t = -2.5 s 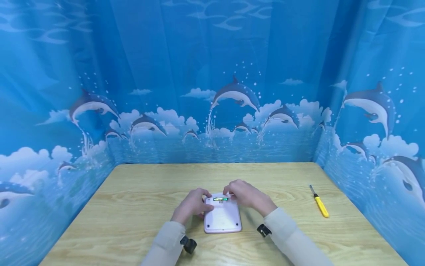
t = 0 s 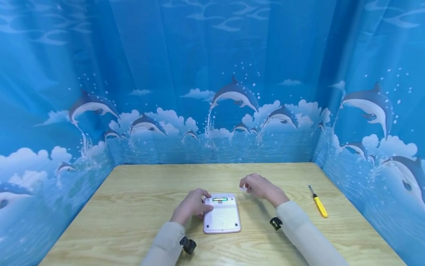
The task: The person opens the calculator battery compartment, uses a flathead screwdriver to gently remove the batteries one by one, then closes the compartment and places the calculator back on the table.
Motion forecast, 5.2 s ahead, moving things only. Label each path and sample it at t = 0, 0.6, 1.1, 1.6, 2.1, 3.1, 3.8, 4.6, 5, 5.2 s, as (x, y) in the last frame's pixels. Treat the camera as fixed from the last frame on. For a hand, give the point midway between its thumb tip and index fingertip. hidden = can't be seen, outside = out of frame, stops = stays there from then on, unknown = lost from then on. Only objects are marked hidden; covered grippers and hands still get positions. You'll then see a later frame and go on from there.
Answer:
small white battery cover: (244, 190) (250, 186) (253, 185) (256, 185) (258, 184) (261, 181) stops
right hand: (243, 189) (249, 186) (251, 185) (254, 185) (256, 184) (261, 182) stops

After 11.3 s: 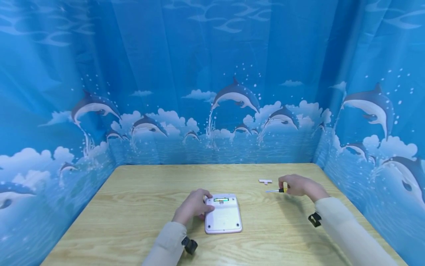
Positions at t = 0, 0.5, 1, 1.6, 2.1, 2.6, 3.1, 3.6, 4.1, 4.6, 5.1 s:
yellow-handled flathead screwdriver: (284, 190) (273, 186) (263, 186) (259, 185) (248, 187) (243, 188) (241, 189) (238, 189) (236, 190) (234, 191) (233, 192)
right hand: (285, 192) (271, 189) (263, 189) (258, 188) (245, 190) (241, 191) (240, 191) (239, 191) (238, 189) (235, 189) (233, 189)

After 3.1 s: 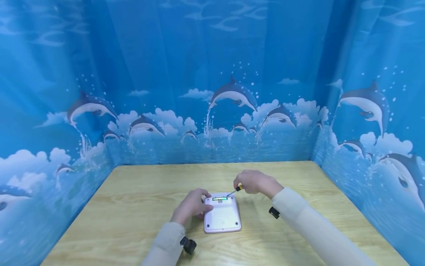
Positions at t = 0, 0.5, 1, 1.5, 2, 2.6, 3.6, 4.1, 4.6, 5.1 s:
yellow-handled flathead screwdriver: (239, 188) (237, 188) (234, 189) (232, 190) (231, 191) (231, 191) (240, 188) (243, 192) (242, 190) (237, 187)

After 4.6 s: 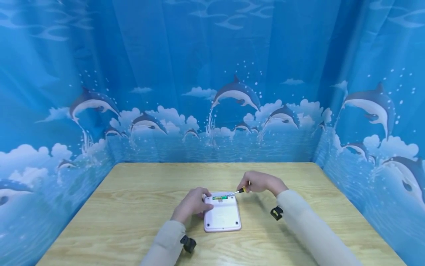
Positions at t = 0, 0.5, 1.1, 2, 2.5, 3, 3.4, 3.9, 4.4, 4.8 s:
yellow-handled flathead screwdriver: (243, 190) (239, 187) (236, 186) (237, 187) (241, 189) (241, 187) (238, 188) (233, 189) (230, 191) (234, 186)
right hand: (242, 191) (238, 188) (236, 188) (237, 187) (242, 190) (241, 188) (237, 189) (233, 184) (230, 185) (234, 186)

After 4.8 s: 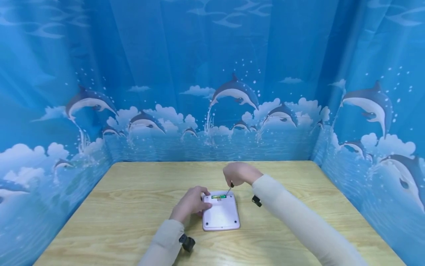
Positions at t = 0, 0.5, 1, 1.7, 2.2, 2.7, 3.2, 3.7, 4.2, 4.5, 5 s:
yellow-handled flathead screwdriver: (232, 185) (238, 186) (241, 189) (237, 186) (231, 187) (228, 190) (232, 185) (238, 186) (241, 189) (242, 190) (240, 187)
right hand: (232, 185) (238, 186) (240, 190) (236, 187) (232, 182) (226, 184) (233, 185) (237, 186) (238, 190) (239, 192) (239, 188)

